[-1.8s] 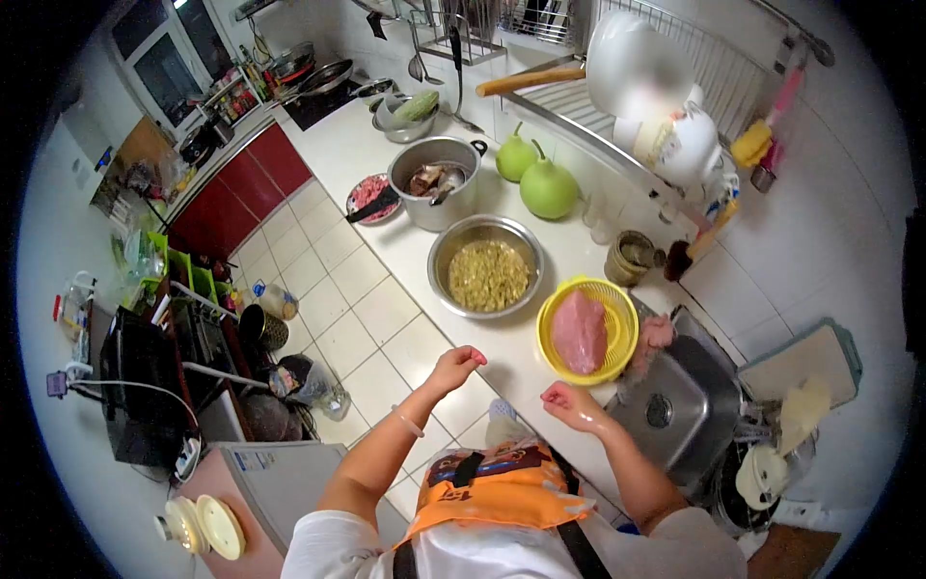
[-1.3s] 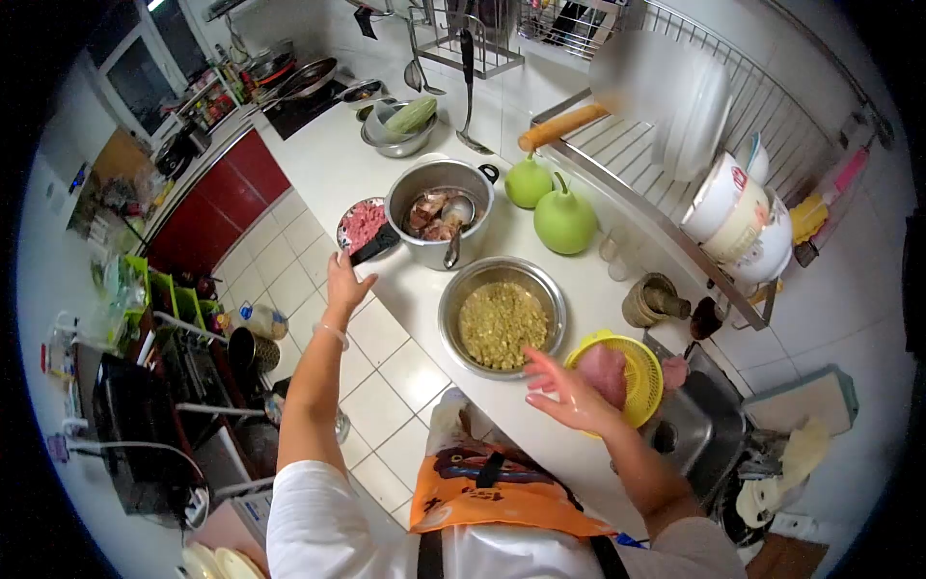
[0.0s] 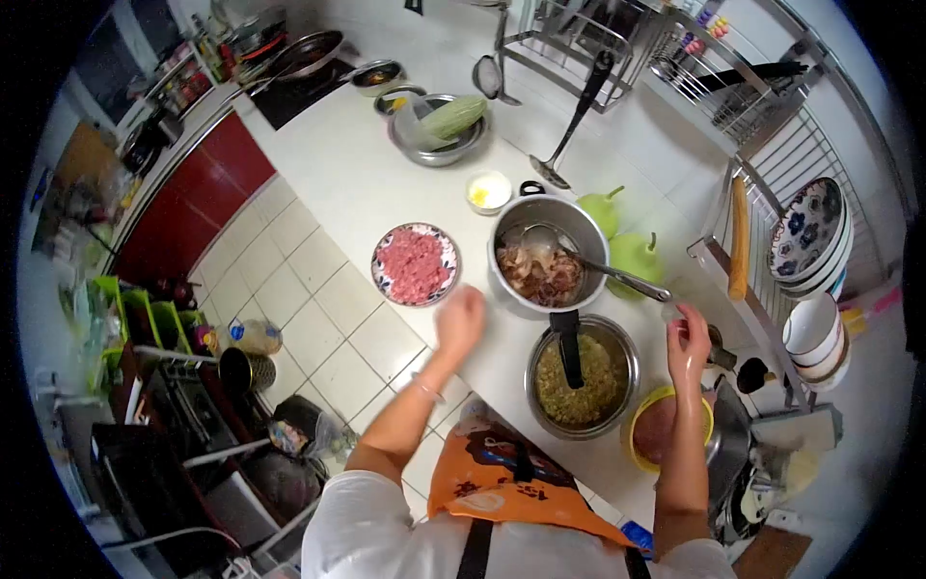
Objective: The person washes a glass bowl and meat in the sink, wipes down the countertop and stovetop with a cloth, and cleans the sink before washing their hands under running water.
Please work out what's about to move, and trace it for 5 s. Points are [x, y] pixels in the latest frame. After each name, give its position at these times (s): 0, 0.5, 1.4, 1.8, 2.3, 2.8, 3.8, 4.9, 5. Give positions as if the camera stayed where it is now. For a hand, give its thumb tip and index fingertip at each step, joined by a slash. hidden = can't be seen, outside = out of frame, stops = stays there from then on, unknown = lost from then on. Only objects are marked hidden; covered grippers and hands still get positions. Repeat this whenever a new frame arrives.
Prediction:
pink and grey cleaning cloth: hidden hidden [705, 409] [697, 415] [747, 432] [712, 471] [709, 467] [711, 476] [710, 477]
left hand: [482, 291]/[481, 289] [493, 171]/[500, 182] [398, 279]/[397, 289] [471, 392]/[460, 388] [754, 449]/[758, 432] [736, 473]/[733, 473] [734, 464]/[732, 463] [726, 470]/[724, 467] [724, 467]/[726, 463]
right hand: [675, 326]/[681, 310] [700, 360]/[706, 349] [718, 427]/[725, 416] [716, 424]/[720, 414] [764, 454]/[766, 452] [766, 481]/[764, 478] [740, 467]/[733, 467] [744, 476]/[747, 472] [735, 486]/[736, 481]

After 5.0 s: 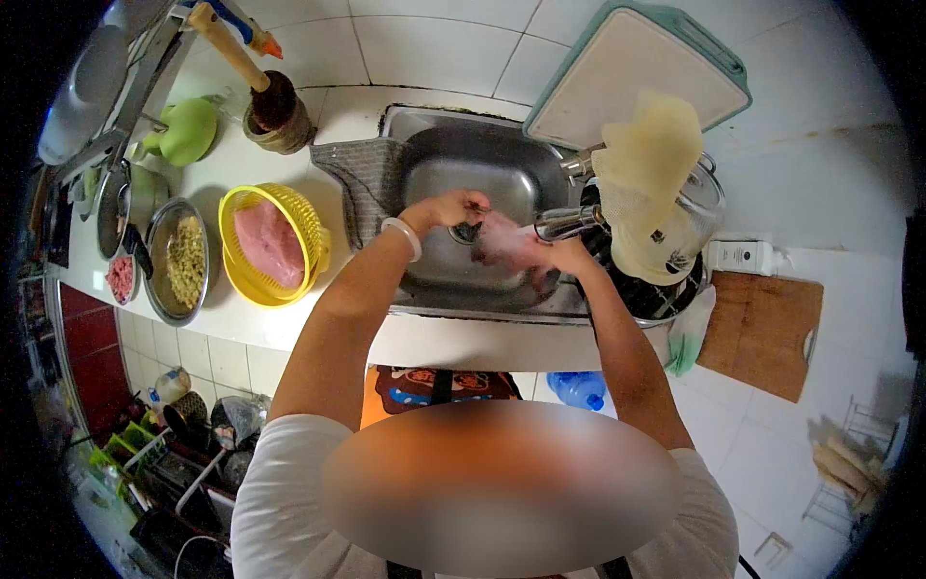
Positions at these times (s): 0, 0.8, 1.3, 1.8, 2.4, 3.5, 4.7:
pink and grey cleaning cloth: [508, 243] [497, 232] [522, 237] [502, 233] [504, 222] [516, 230] [465, 233]
left hand: [482, 222]/[488, 214] [498, 211]/[515, 214] [505, 214]/[521, 215] [515, 218]/[525, 219] [517, 215]/[521, 211] [502, 193]/[507, 197] [460, 208]/[466, 209]
right hand: [530, 245]/[533, 235] [492, 224]/[500, 221] [523, 209]/[530, 204] [495, 225]/[507, 221] [499, 220]/[505, 203] [524, 218]/[527, 217] [472, 248]/[477, 220]

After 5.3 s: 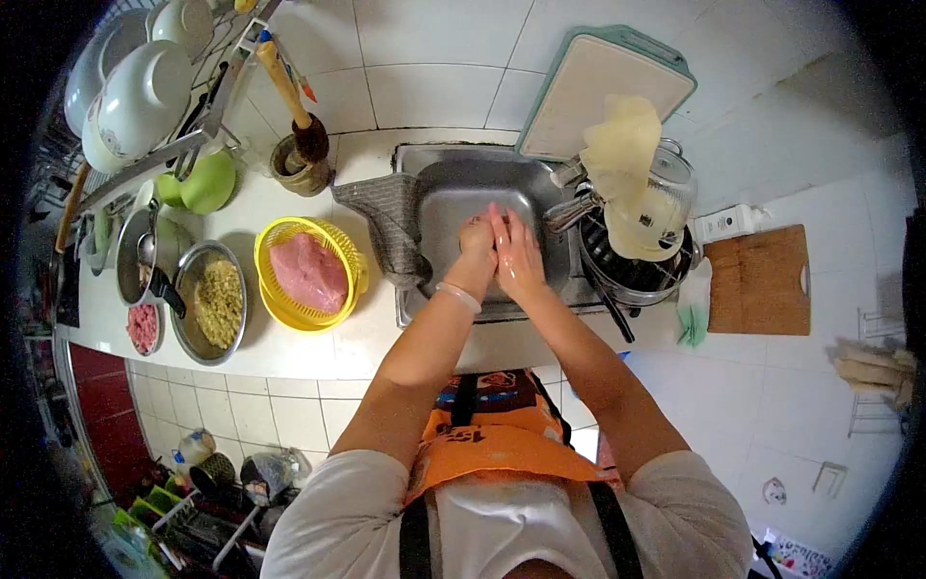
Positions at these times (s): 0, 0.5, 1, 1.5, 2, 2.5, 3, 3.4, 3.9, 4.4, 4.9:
pink and grey cleaning cloth: [495, 232] [492, 214] [503, 202] [491, 267] [321, 361] [143, 433] [89, 399] [77, 393] [64, 361] [71, 326] [59, 331]
left hand: [493, 208]/[493, 210] [484, 188]/[492, 188] [489, 155]/[504, 184] [492, 255]/[471, 243] [335, 381]/[310, 338] [151, 444]/[155, 440] [91, 398]/[90, 387] [82, 407]/[80, 404] [63, 372]/[62, 370] [90, 382]/[90, 382] [85, 396]/[85, 392]
right hand: [501, 248]/[497, 209] [499, 235]/[506, 223] [490, 218]/[498, 211] [497, 278]/[482, 262] [343, 388]/[326, 349] [129, 426]/[134, 421] [82, 397]/[84, 393] [65, 370]/[69, 368] [53, 333]/[56, 331] [72, 330]/[68, 320] [60, 337]/[57, 327]

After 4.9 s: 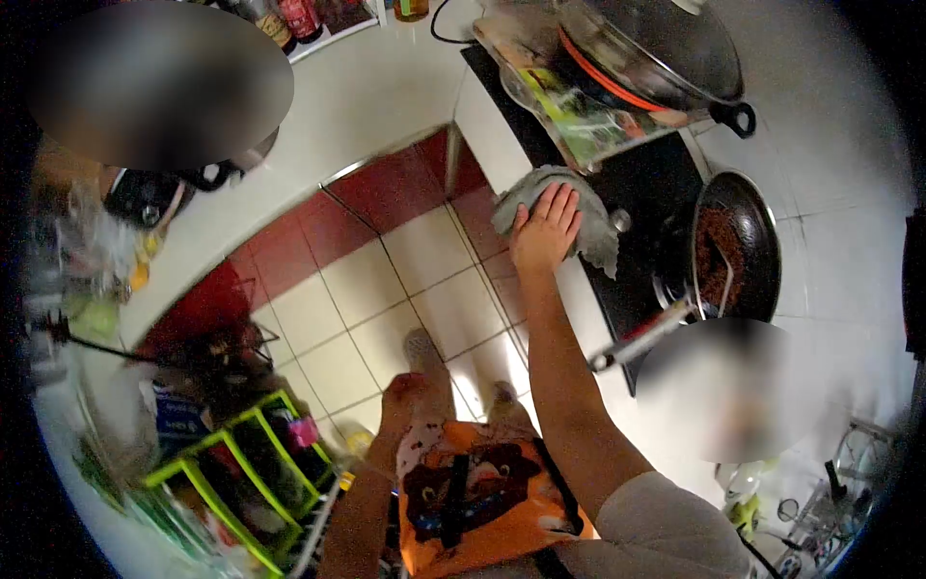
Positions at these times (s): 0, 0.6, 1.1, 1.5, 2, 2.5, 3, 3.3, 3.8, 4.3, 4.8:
pink and grey cleaning cloth: [554, 213] [449, 65] [551, 198] [634, 171] [633, 194] [631, 218] [676, 361] [611, 274] [643, 422] [688, 402] [732, 344]
left hand: [405, 384]/[416, 379] [333, 371]/[334, 366] [354, 313]/[357, 310] [366, 280]/[368, 279] [372, 273]/[374, 272] [341, 288]/[347, 288] [341, 309]/[346, 308] [396, 317]/[398, 315] [486, 375]/[484, 372] [533, 420]/[526, 414] [535, 392]/[528, 389]
right hand: [525, 204]/[557, 183] [436, 67]/[456, 47] [565, 186]/[593, 183] [647, 131]/[636, 128] [667, 169]/[681, 175] [645, 232]/[641, 240] [666, 346]/[686, 355] [571, 278]/[604, 266] [626, 444]/[647, 427] [673, 389]/[692, 380] [732, 326]/[742, 324]

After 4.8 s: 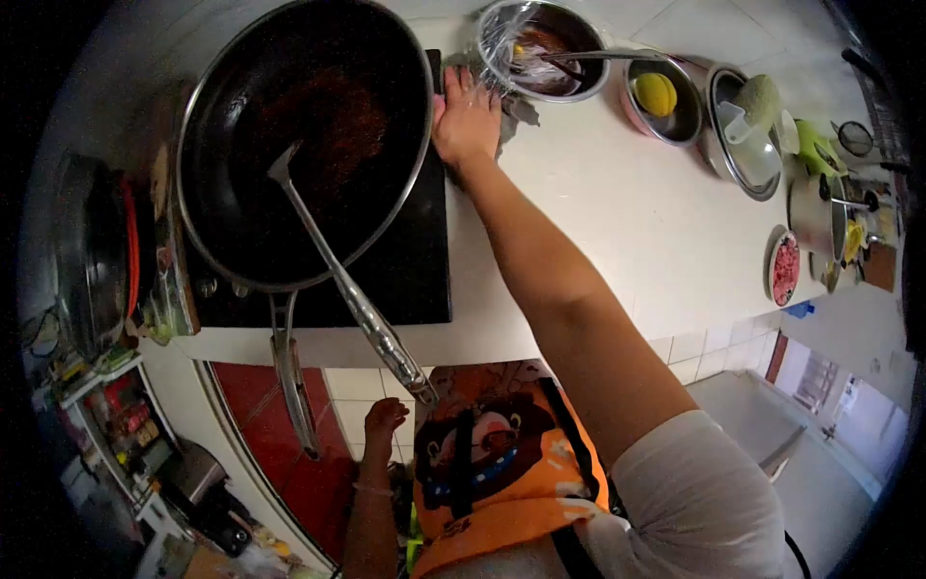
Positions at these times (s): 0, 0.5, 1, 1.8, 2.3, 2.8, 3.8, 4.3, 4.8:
pink and grey cleaning cloth: [480, 104] [675, 231] [455, 208] [443, 221] [432, 233] [517, 213] outside [191, 92] [220, 89]
black wok with meat sauce: [305, 142] [305, 142] [305, 142] [298, 152] [298, 150] [292, 152] [293, 154] [298, 156] [283, 150]
steel spatula: [344, 278] [344, 278] [344, 278] [344, 289] [344, 288] [342, 284] [342, 275] [351, 244] [331, 247]
left hand: [395, 405]/[396, 400] [371, 380]/[377, 374] [252, 401]/[302, 378] [275, 410]/[306, 400] [276, 410]/[306, 398] [273, 413]/[305, 402] [275, 412]/[309, 402] [290, 413]/[317, 425] [267, 399]/[301, 401]
right hand: [440, 103]/[455, 72] [661, 211]/[684, 197] [409, 223]/[414, 178] [403, 249]/[392, 223] [392, 281]/[375, 258] [534, 188]/[525, 184] [380, 9]/[355, 9] [188, 87]/[180, 93] [231, 92]/[250, 91]

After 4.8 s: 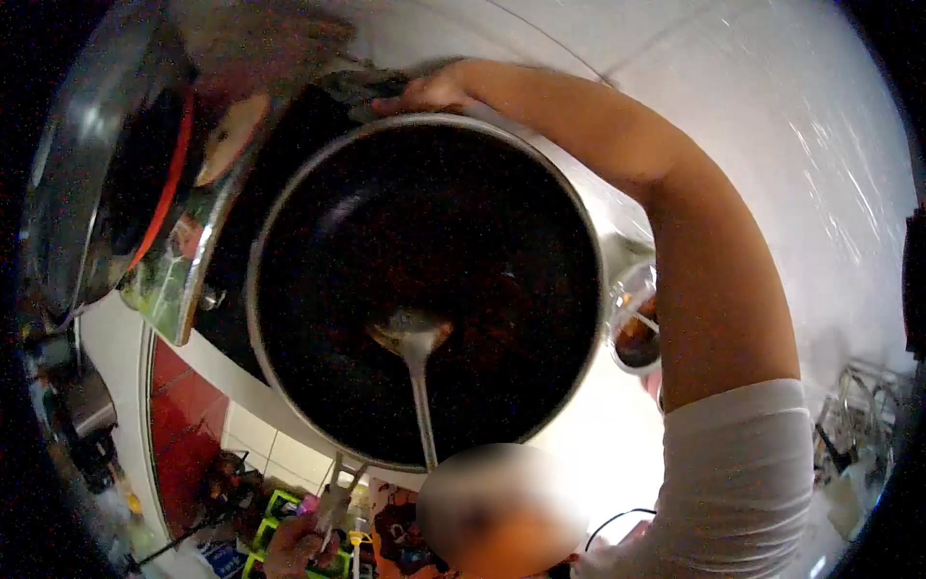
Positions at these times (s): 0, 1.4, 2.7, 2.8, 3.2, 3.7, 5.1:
pink and grey cleaning cloth: [370, 90] [557, 399] [633, 426] [639, 445] [638, 447] [533, 471] [519, 487]
black wok with meat sauce: [427, 292] [448, 335] [453, 323] stops
steel spatula: [425, 420] [435, 462] [427, 466] stops
left hand: [312, 523]/[330, 519] [329, 544]/[351, 526] [299, 486]/[324, 479] [303, 486]/[328, 481] [311, 493]/[318, 486] [342, 520]/[357, 511] [403, 554]/[417, 547]
right hand: [383, 113]/[393, 118] [515, 460]/[533, 422] [623, 409]/[647, 401] [630, 429]/[652, 425] [626, 445]/[634, 434] [504, 491]/[513, 474] [503, 514]/[502, 502]

